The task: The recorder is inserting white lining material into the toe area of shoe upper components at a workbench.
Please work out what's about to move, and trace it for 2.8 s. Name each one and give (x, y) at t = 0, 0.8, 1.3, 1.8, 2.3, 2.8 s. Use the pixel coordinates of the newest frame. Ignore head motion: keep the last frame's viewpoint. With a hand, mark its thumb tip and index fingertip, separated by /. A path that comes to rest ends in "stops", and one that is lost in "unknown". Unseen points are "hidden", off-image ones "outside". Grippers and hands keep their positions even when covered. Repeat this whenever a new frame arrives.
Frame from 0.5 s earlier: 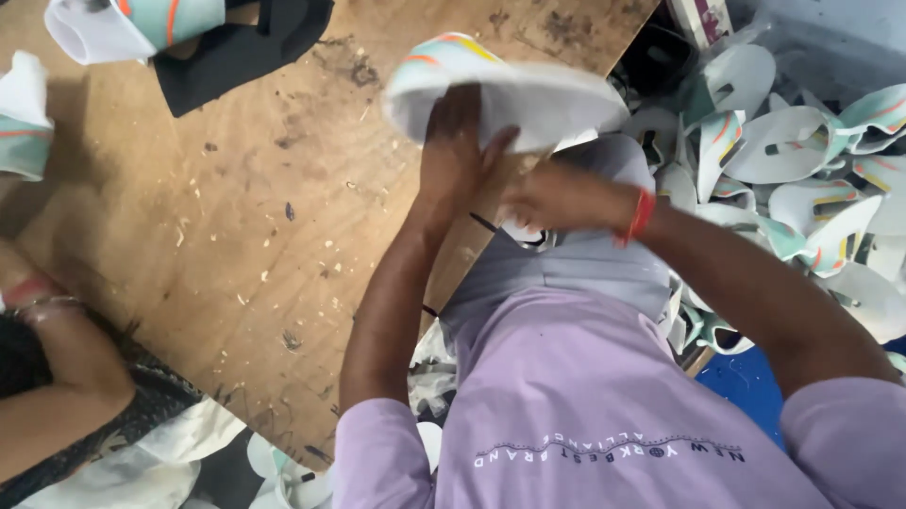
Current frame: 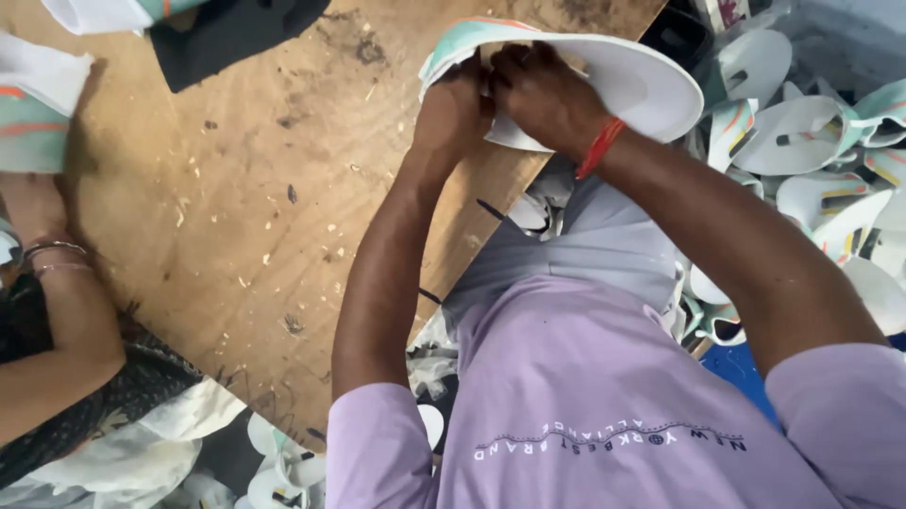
white and mint shoe upper with orange stripes: (559, 78) (564, 75) (563, 64) (570, 70) (570, 66) (582, 67)
left hand: (488, 104)/(485, 65) (478, 106)/(488, 73) (501, 107)/(500, 82) (503, 108)/(501, 84) (508, 113)/(499, 74) (508, 127)/(508, 78)
right hand: (509, 98)/(499, 79) (491, 86)/(487, 44) (520, 63)/(504, 40) (542, 71)/(527, 47) (533, 76)/(514, 56) (536, 66)/(530, 51)

